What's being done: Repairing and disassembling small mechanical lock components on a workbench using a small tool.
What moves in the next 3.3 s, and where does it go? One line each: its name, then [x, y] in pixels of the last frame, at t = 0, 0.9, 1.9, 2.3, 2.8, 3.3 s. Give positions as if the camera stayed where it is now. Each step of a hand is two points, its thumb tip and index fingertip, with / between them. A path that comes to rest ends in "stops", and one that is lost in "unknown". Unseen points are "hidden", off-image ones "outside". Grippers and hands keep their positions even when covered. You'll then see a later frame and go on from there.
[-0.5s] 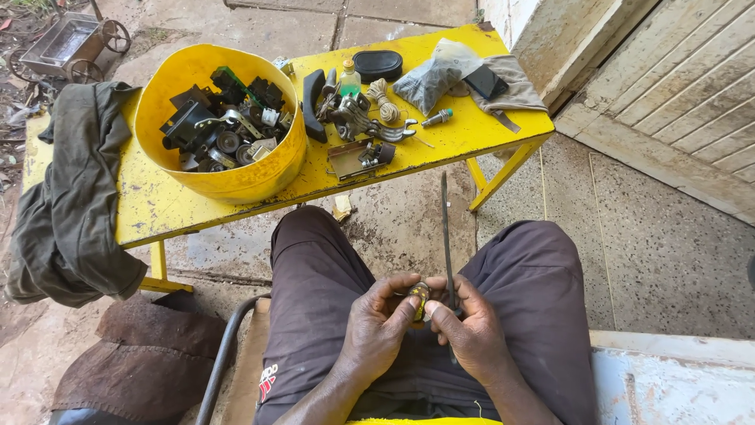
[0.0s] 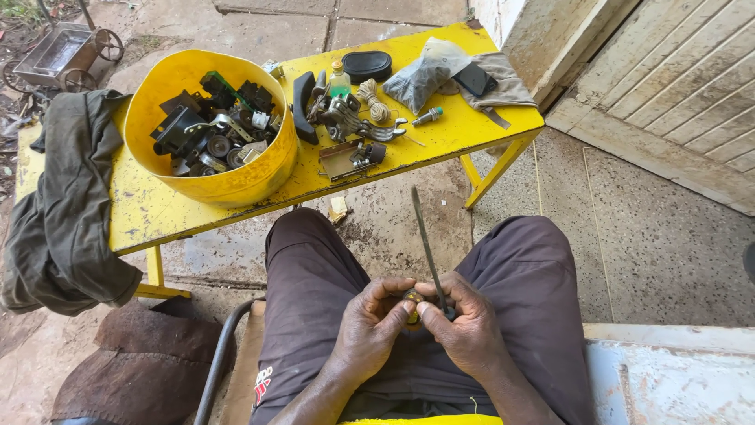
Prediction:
small brass padlock: [413, 307] [404, 305] [402, 296] [411, 297] [423, 292] [419, 292]
long thin metal file with dark handle: [432, 262] [433, 261] [433, 265] [442, 265] [454, 253] [451, 255]
left hand: [412, 305]/[414, 287] [407, 294]/[412, 282] [400, 287]/[408, 271] [399, 307]/[409, 265] [240, 252]/[241, 242] [187, 233]/[194, 231]
right hand: [420, 306]/[417, 295] [418, 304]/[413, 288] [419, 297]/[412, 278] [421, 296]/[423, 282] [433, 289]/[435, 278] [428, 290]/[431, 280]

